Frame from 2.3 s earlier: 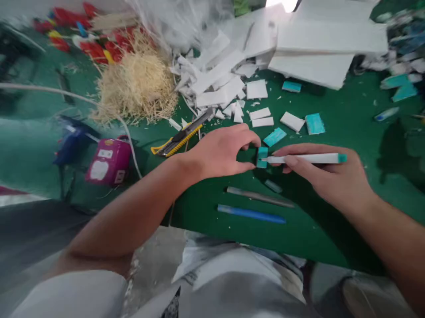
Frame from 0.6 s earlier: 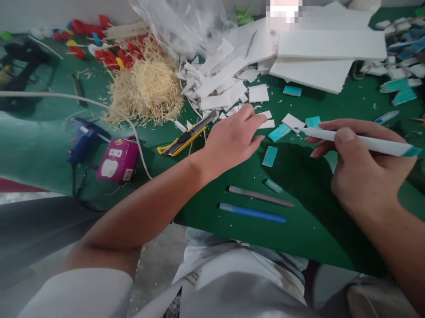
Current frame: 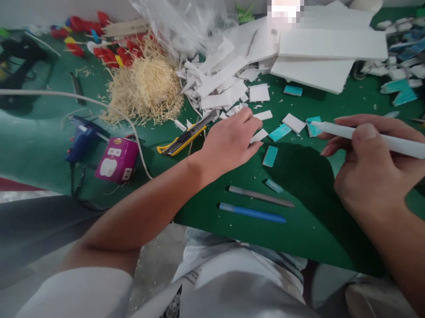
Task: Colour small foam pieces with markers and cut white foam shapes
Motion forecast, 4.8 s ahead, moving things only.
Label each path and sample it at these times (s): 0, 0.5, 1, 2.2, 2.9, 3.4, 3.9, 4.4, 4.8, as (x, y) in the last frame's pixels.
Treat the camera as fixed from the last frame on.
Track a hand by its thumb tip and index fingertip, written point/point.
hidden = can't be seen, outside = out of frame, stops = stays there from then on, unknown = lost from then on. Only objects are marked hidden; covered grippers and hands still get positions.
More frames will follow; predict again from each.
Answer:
white marker with teal end: (376, 139) (334, 159) (337, 151) (316, 155) (317, 154) (316, 153) stops
teal coloured foam rectangle: (270, 156) (270, 156) (273, 151) (269, 138) stops
narrow foam strip: (260, 136) (259, 146) (265, 165) (260, 153) stops
left hand: (256, 141)/(255, 132) (247, 146)/(254, 145) (254, 160)/(261, 164) (254, 155)/(252, 155) stops
right hand: (350, 129)/(337, 126) (299, 153)/(299, 155) (303, 146)/(302, 148) (291, 149)/(285, 155) (293, 149)/(286, 153) (293, 147)/(287, 151) (292, 149)/(287, 156) (290, 148)/(286, 154) (290, 148)/(285, 152)

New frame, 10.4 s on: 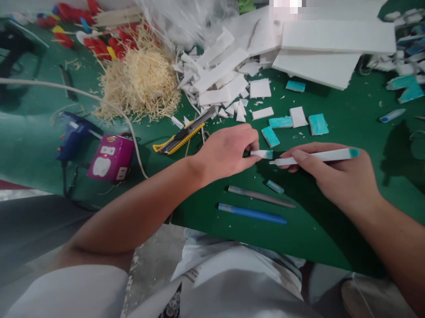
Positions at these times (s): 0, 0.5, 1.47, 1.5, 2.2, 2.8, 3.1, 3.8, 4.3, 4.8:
white marker with teal end: (314, 157) (313, 154) (318, 154) (317, 154) (317, 156) (317, 155) (315, 157) (320, 153) (325, 152) (313, 154)
right hand: (286, 149)/(284, 158) (289, 149)/(284, 153) (292, 147)/(286, 150) (291, 147)/(285, 150) (291, 148)/(287, 154) (293, 148)/(286, 153) (290, 149)/(285, 156) (291, 149)/(289, 149) (295, 150)/(301, 149) (300, 148)/(294, 153)

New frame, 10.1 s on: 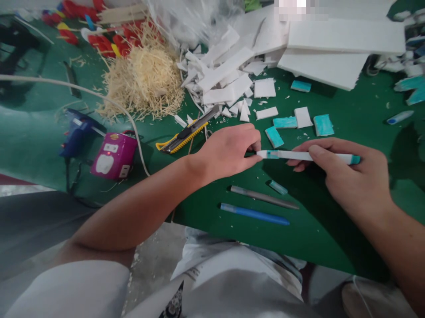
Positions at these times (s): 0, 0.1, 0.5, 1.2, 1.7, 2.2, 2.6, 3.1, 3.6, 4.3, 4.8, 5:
narrow foam strip: (268, 155) (268, 154) (268, 154) (259, 156) (263, 153) stops
left hand: (255, 155)/(253, 155) (255, 155)/(253, 155) (256, 155)/(252, 155) (250, 163)/(247, 155) (252, 154)/(249, 151) stops

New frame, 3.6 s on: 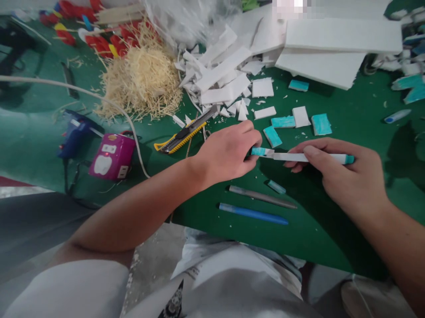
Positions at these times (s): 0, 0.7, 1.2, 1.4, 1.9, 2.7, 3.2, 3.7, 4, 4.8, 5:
white marker with teal end: (310, 157) (311, 156) (311, 155) (313, 154) (316, 154) (316, 159) (317, 159) (317, 153) stops

